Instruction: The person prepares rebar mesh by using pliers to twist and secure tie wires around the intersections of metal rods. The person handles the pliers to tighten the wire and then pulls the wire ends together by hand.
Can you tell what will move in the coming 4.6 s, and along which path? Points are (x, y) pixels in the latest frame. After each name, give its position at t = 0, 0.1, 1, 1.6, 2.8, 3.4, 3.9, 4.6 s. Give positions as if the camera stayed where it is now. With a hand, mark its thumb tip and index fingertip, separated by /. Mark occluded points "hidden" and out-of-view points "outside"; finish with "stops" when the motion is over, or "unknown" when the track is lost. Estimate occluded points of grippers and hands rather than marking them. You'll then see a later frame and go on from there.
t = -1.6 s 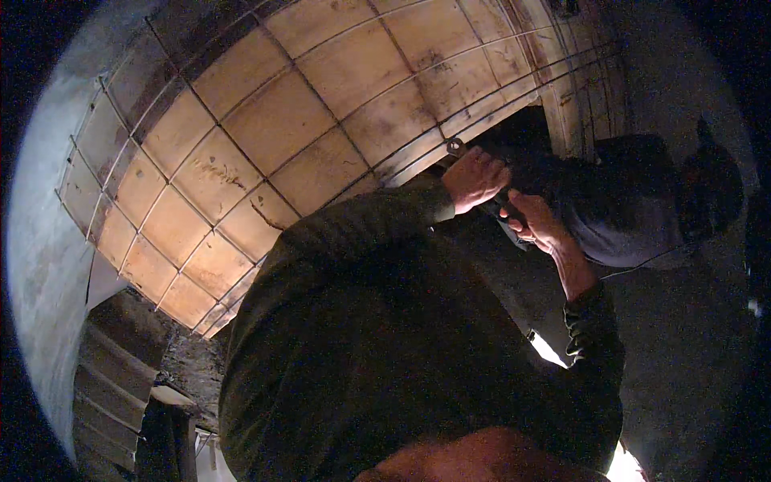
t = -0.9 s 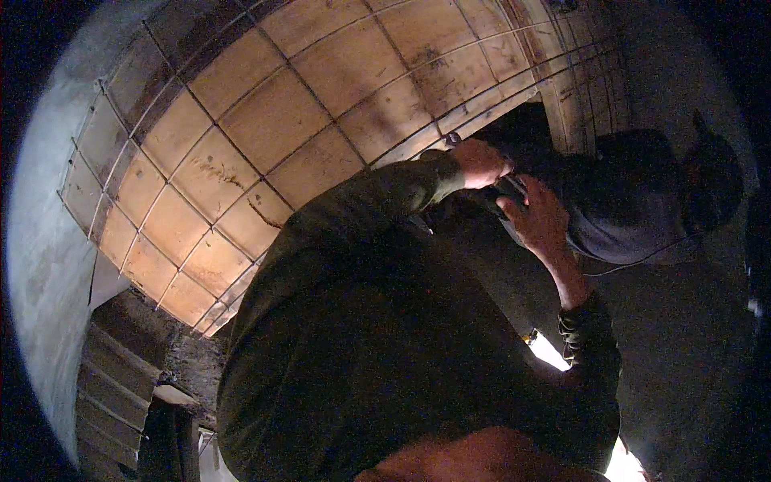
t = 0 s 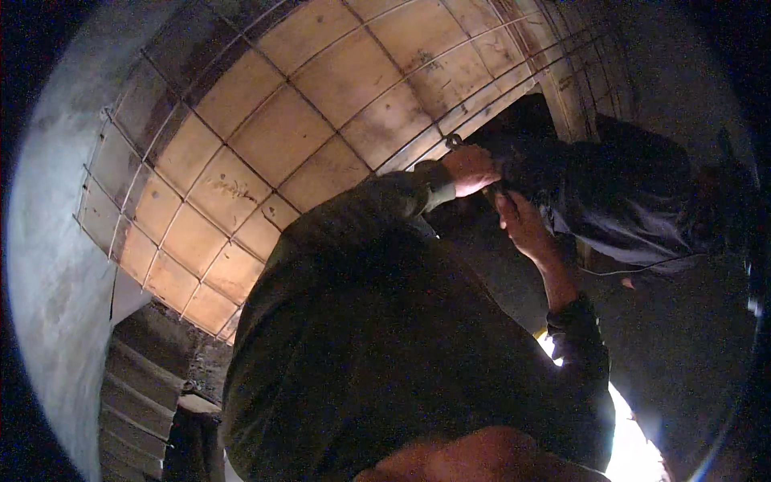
metal pincer pliers: (490, 182) (491, 184) (481, 171) (477, 156) (488, 148) (492, 185) (503, 186) (496, 191)
left hand: (491, 181)/(499, 175) (485, 177)/(495, 173) (447, 147)/(446, 153) (450, 148)/(450, 149) (476, 183)/(476, 168) (490, 188)/(496, 174) (497, 182)/(498, 175) (490, 190)/(490, 186)
right hand: (499, 204)/(498, 211) (494, 206)/(508, 190) (483, 213)/(479, 186) (508, 185)/(494, 163) (510, 149)/(524, 146) (488, 199)/(495, 214) (504, 199)/(520, 184) (500, 202)/(506, 207)

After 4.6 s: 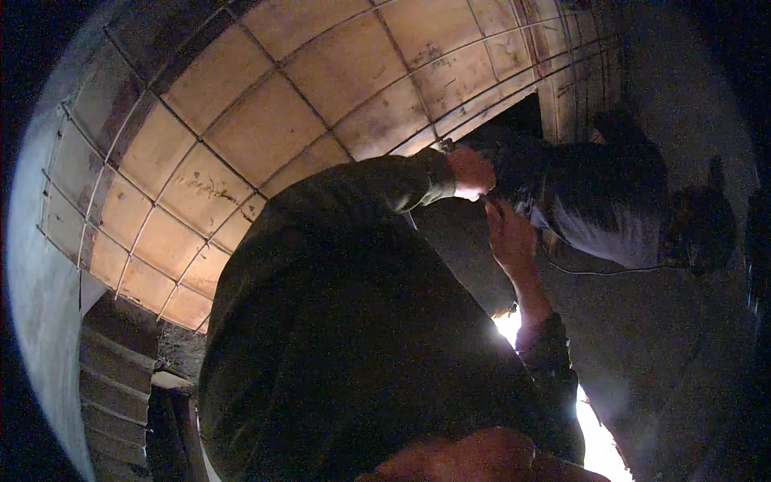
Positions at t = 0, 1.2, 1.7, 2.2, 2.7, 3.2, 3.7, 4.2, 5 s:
metal pincer pliers: (482, 193) (462, 207) (344, 148) (230, 108) (223, 147) stops
left hand: (476, 191)/(476, 187) (462, 183)/(460, 172) (364, 106)/(358, 96) (246, 101)/(230, 89) (234, 161)/(205, 165) (315, 239)/(294, 236) (282, 223)/(267, 213) (424, 7)/outside outside
right hand: (488, 211)/(491, 214) (464, 242)/(449, 237) (410, 232)/(439, 202) unknown

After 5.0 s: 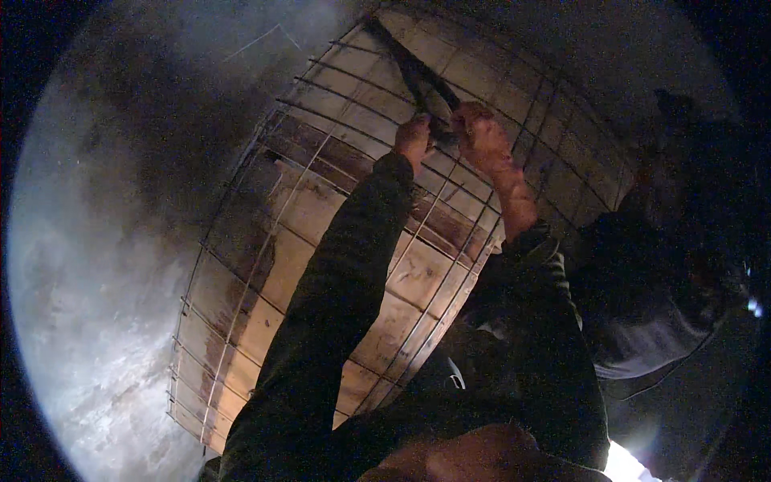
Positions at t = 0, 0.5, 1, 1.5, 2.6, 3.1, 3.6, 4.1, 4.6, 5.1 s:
looped bundle of tie wire: (422, 84) (419, 84) (424, 81) (420, 82) (411, 72) (420, 106) (422, 98) (414, 91) (433, 93) (443, 87)
left hand: (424, 119)/(428, 120) (422, 112)/(431, 113) (427, 112)/(432, 121) (457, 126)/(459, 133) (435, 122)/(426, 113) (429, 124)/(422, 111) (430, 114)/(432, 111) (415, 112)/(417, 112) (434, 113)/(430, 111) (425, 100)/(425, 98)
right hand: (464, 130)/(457, 114) (458, 125)/(455, 114) (461, 128)/(457, 118) (466, 130)/(466, 121) (457, 153)/(458, 142) (459, 132)/(463, 125) (459, 126)/(461, 124) (447, 125)/(448, 118) (459, 175)/(459, 170) (455, 387)/(456, 386)

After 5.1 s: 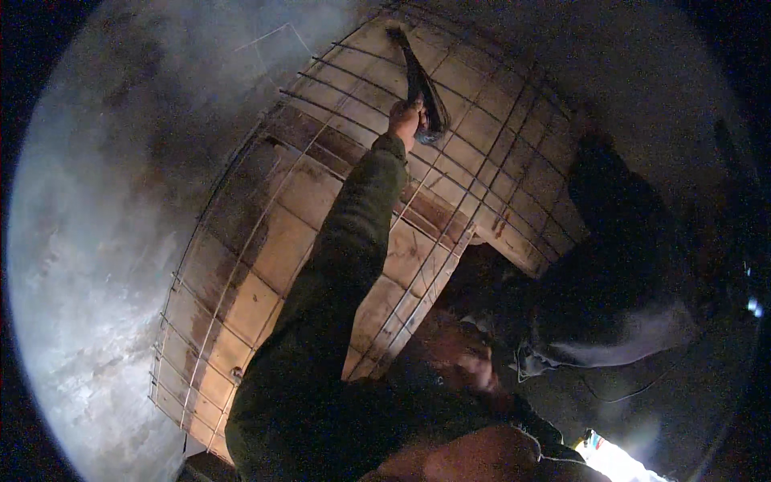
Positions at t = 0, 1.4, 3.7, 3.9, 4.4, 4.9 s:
looped bundle of tie wire: (422, 90) (388, 158) stops
thin tie wire strands: hidden outside (224, 461) (221, 475) outside outside
left hand: (404, 101)/(404, 100) outside (192, 468)/(194, 459) (172, 473)/(175, 467) outside outside
right hand: (435, 355)/(436, 353) outside outside outside outside outside

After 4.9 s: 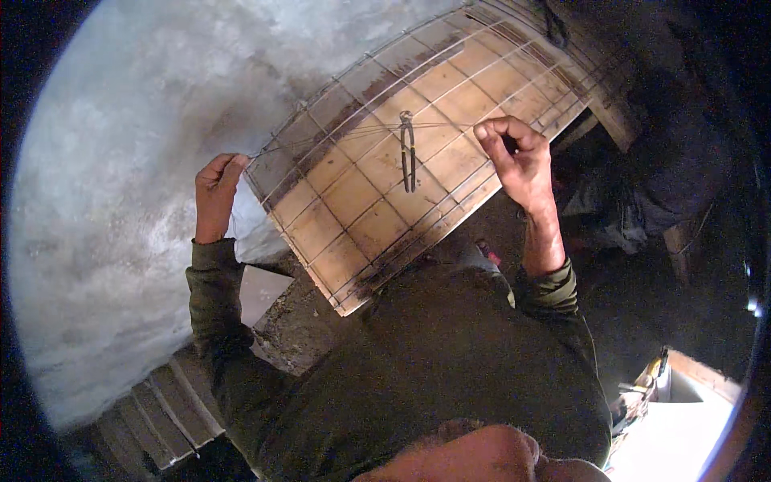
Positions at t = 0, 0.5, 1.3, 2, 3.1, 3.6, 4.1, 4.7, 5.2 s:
thin tie wire strands: (373, 130) (370, 135) (423, 142) (454, 129) (458, 111) (439, 120) (432, 118) (431, 136) (431, 144)
left hand: (243, 160)/(246, 164) (259, 157)/(266, 160) (396, 167)/(402, 176) (419, 172)/(427, 180) (419, 144)/(428, 138) (425, 133)/(427, 131) (419, 120)/(425, 123) (291, 165)/(354, 129) (341, 161)/(337, 147)
right hand: (481, 131)/(482, 131) (480, 147)/(483, 143) (453, 139)/(452, 129) (491, 95)/(479, 84) (492, 102)/(476, 91) (459, 116)/(443, 111) (458, 116)/(441, 114) (477, 101)/(460, 99) (488, 99)/(475, 90)

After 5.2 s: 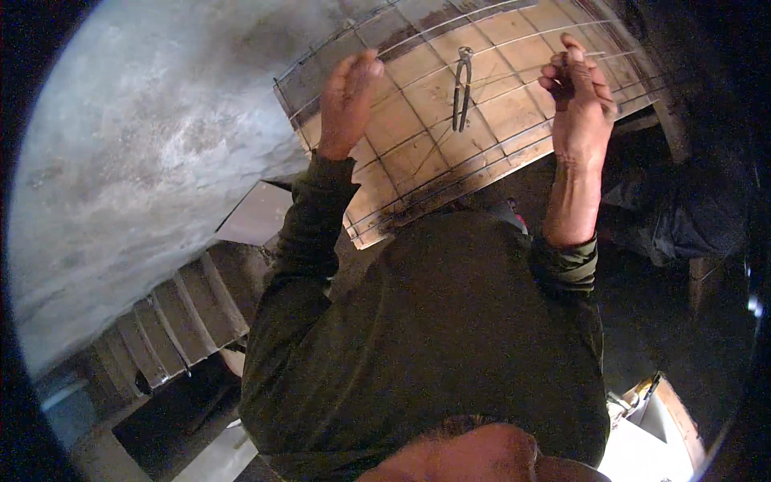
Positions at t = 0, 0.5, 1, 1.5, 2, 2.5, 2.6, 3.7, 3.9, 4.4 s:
thin tie wire strands: (500, 82) (493, 93) (448, 91) (426, 108) (413, 126) (442, 74) (458, 55) (552, 12) stops
left hand: (389, 80)/(386, 65) (399, 166)/(401, 158) (363, 150)/(365, 142) (338, 139)/(343, 133) (337, 142)/(341, 134) (330, 147)/(338, 149) (321, 149)/(328, 151) (203, 48)/(183, 32) outside (513, 25)/(512, 27)
right hand: (576, 54)/(561, 41) (591, 39)/(577, 29) (552, 31)/(530, 20) (525, 82)/(512, 74) (506, 76)/(490, 70) (598, 18)/(583, 6) (622, 11)/(609, 1) outside outside (554, 12)/outside

